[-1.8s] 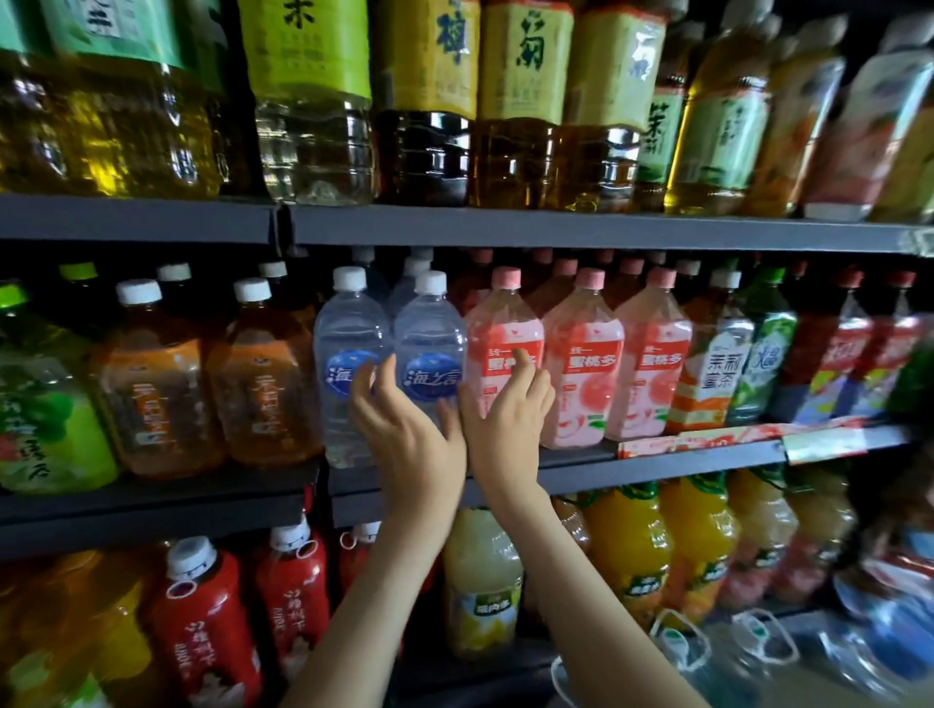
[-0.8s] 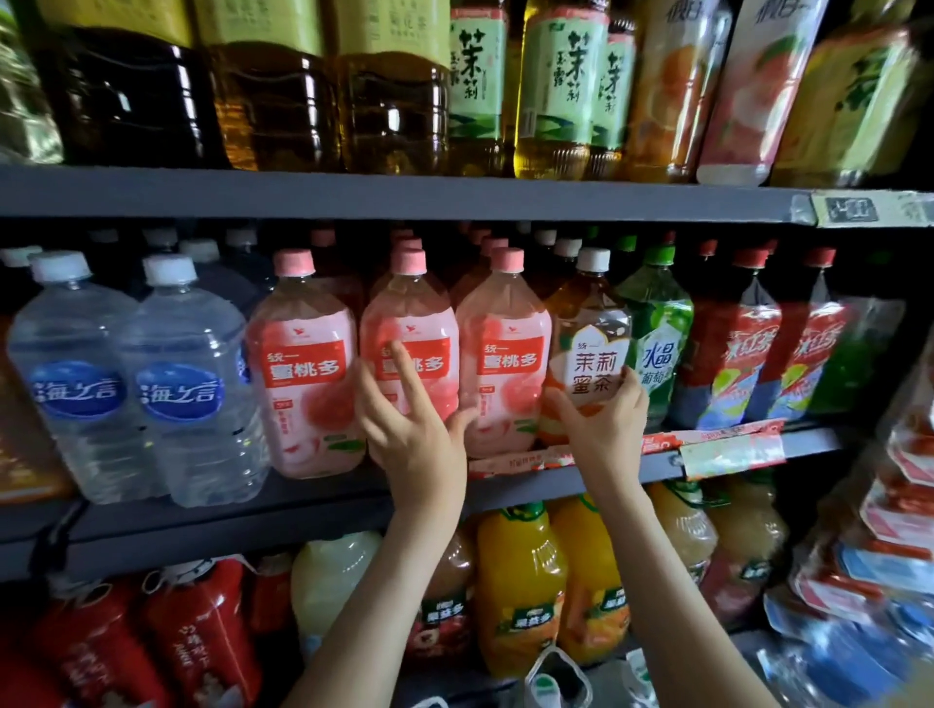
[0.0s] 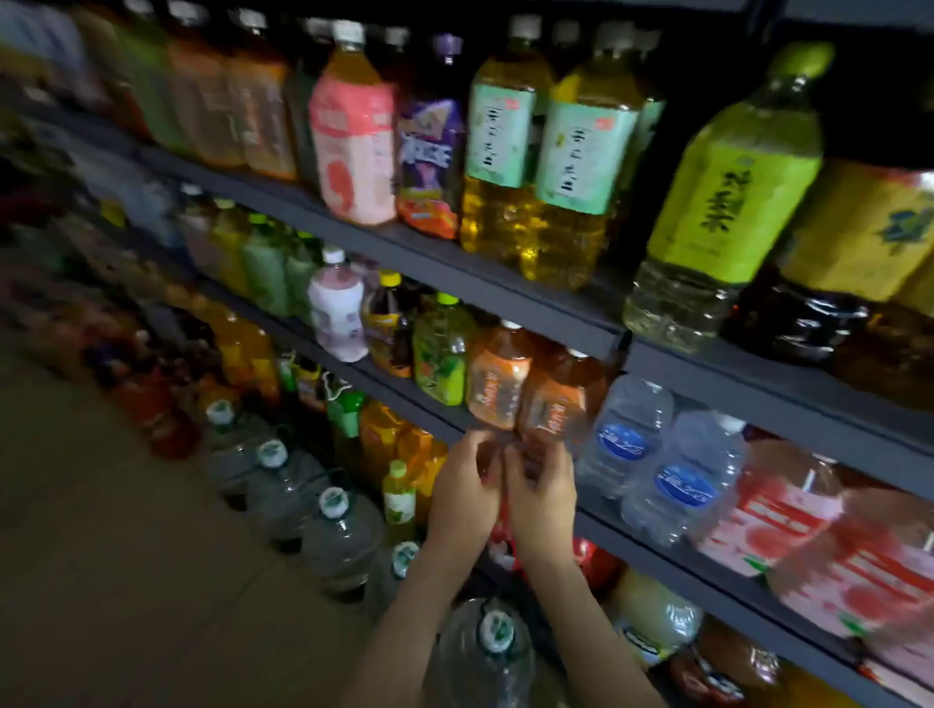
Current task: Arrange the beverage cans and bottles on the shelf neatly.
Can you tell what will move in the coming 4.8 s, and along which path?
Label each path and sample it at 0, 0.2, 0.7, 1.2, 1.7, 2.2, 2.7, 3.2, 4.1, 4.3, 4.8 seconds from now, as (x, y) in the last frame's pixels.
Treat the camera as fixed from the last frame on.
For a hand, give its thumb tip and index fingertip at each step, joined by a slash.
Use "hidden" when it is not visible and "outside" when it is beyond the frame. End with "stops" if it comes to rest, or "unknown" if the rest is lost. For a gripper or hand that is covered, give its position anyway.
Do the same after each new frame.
left hand: (501, 451)/(498, 436) (404, 436)/(403, 431) (161, 331)/(163, 329) (86, 251)/(93, 264) outside outside outside outside outside outside outside
right hand: (508, 447)/(522, 433) (414, 431)/(425, 424) (202, 311)/(219, 312) (111, 247)/(127, 259) outside outside outside outside outside outside outside

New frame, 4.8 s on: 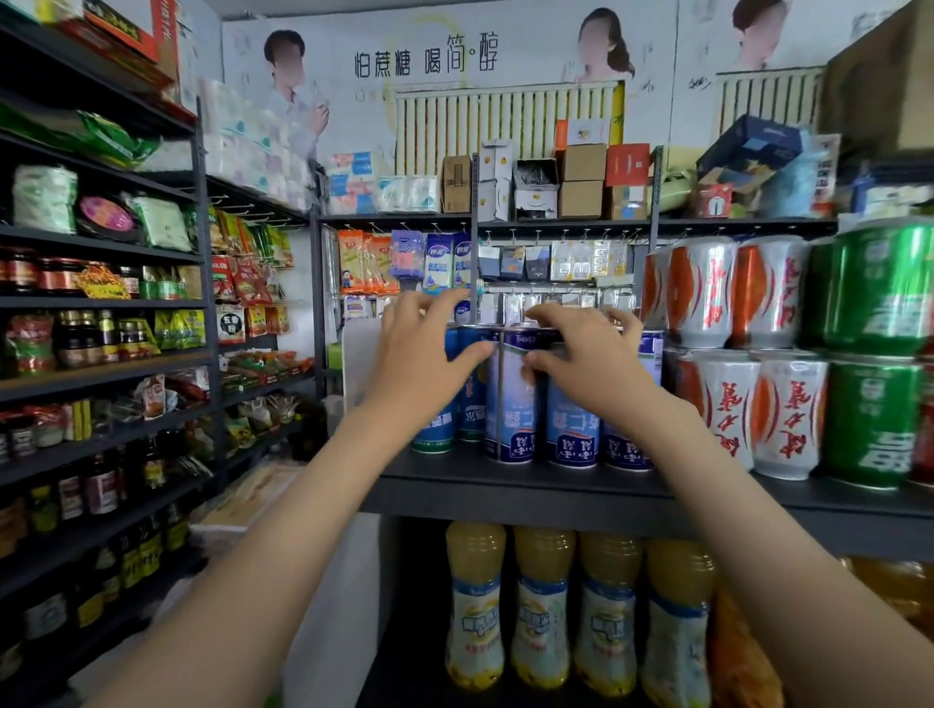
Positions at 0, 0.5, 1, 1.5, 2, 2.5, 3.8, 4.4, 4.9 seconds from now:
blue almond milk can: (630, 423) (630, 423) (630, 423) (628, 400) (630, 395) stops
white and orange can: (787, 413) (787, 413) (787, 413) (787, 413) (787, 413) (773, 416) (774, 432) stops
green Sprite can: (879, 289) (879, 289) (879, 289) (879, 289) (879, 289) (879, 289) (903, 277) (932, 287) outside
left hand: (491, 338)/(464, 282) (543, 366)/(524, 324) (542, 353)/(526, 318) (549, 351)/(532, 314) (719, 379)/(697, 320) (759, 384)/(725, 345) outside/(831, 304) outside/(861, 296) outside
right hand: (525, 343)/(523, 305) (570, 344)/(560, 312) (583, 344)/(578, 300) (640, 345)/(627, 334) (796, 361)/(781, 330) (768, 398)/(778, 334) outside outside outside

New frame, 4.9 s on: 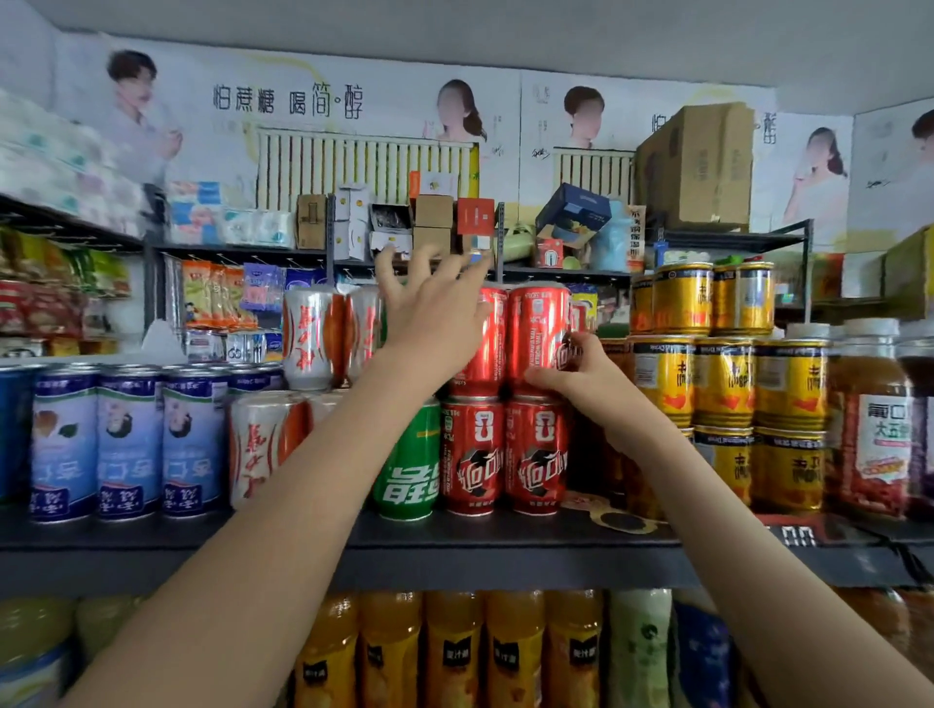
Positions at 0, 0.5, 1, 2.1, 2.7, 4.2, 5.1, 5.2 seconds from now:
left hand: (490, 290)/(488, 246) (510, 301)/(481, 276) (513, 301)/(476, 269) (523, 301)/(460, 262) (493, 292)/(488, 282) (700, 394)/(622, 372) (702, 468)/(640, 430) (693, 476)/(643, 436)
right hand: (520, 369)/(560, 329) (512, 366)/(548, 345) (505, 364)/(554, 347) (511, 365)/(550, 345) (511, 366)/(547, 348) (779, 412)/(800, 374) (789, 458)/(818, 402) (759, 468)/(771, 412)

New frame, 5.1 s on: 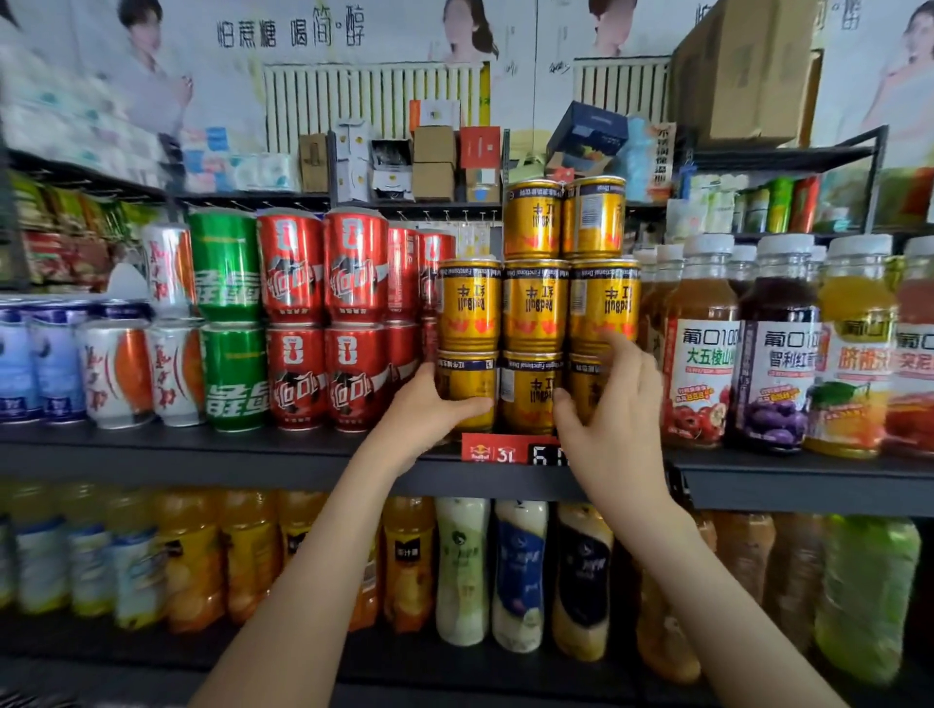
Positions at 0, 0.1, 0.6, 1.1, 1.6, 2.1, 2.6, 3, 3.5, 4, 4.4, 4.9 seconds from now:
orange juice bottle: (854, 346) (854, 346) (854, 346) (854, 346) (854, 346) (854, 346) (854, 346) (858, 342) (838, 346) (830, 350) stops
left hand: (495, 399)/(463, 362) (488, 407)/(467, 369) (476, 398)/(472, 365) (502, 391)/(442, 360) (482, 368)/(454, 340) (577, 367)/(551, 324) (715, 388)/(651, 355) (718, 385)/(665, 367) (709, 388)/(659, 360) (800, 411)/(726, 364) (800, 411)/(727, 367) outside/(919, 386)
right hand: (562, 390)/(599, 333) (533, 399)/(553, 343) (448, 284)/(459, 227) (433, 291)/(453, 246) (463, 274)/(466, 246) (628, 339)/(642, 288) (857, 419)/(905, 378) (821, 419)/(880, 366) (811, 412)/(883, 360) (830, 413)/(888, 383) (897, 421)/outside outside

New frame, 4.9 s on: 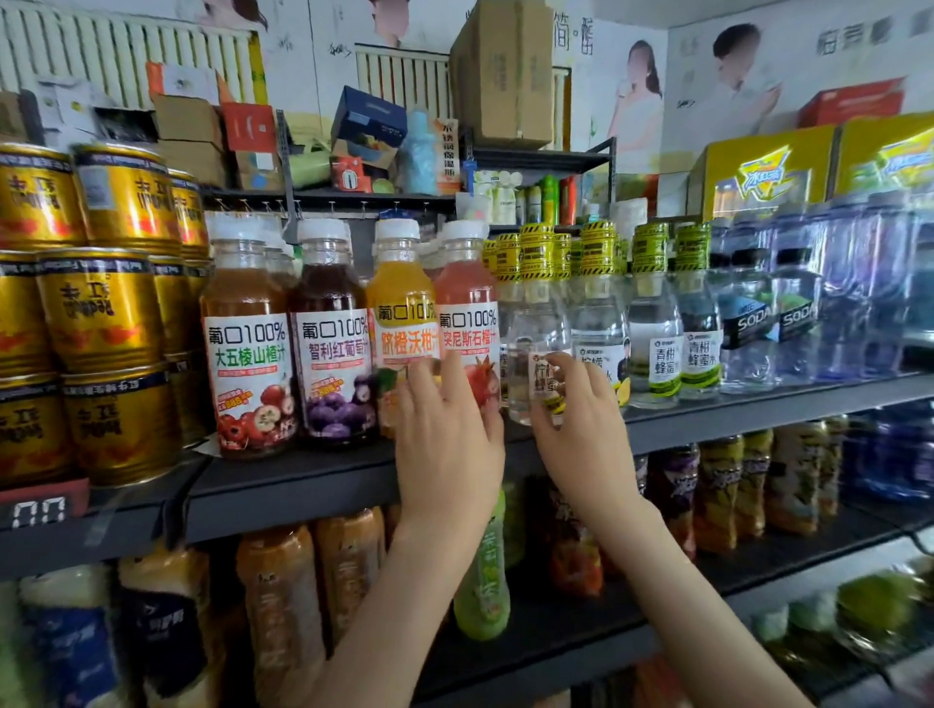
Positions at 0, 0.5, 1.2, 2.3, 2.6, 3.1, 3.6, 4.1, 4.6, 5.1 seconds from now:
left hand: (488, 412)/(452, 363) (582, 377)/(502, 354) (584, 382)/(526, 344) (751, 383)/(714, 354) (775, 373)/(717, 358) (769, 365)/(721, 352) outside/(925, 328) outside/(903, 298) outside outside
right hand: (537, 401)/(546, 358) (584, 403)/(627, 365) (636, 387)/(666, 355) (796, 367)/(832, 337) (804, 379)/(820, 340) (824, 384)/(824, 360) outside outside outside outside

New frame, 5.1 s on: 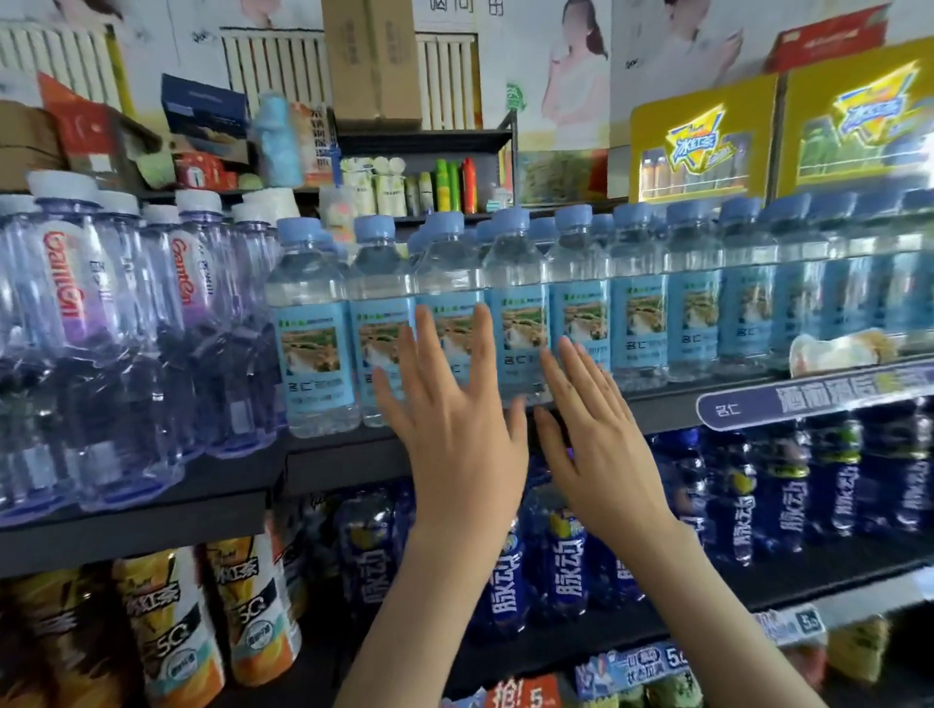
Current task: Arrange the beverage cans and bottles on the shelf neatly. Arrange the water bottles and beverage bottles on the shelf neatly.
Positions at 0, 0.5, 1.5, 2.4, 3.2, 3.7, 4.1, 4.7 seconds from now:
blue Mizone bottle: hidden hidden outside outside outside (910, 462) stops
left hand: (517, 398)/(476, 312) (818, 427)/(771, 360) outside outside outside outside/(879, 486) outside/(895, 496) outside/(907, 535)
right hand: (538, 404)/(543, 344) (885, 411)/(890, 367) outside outside outside outside outside outside

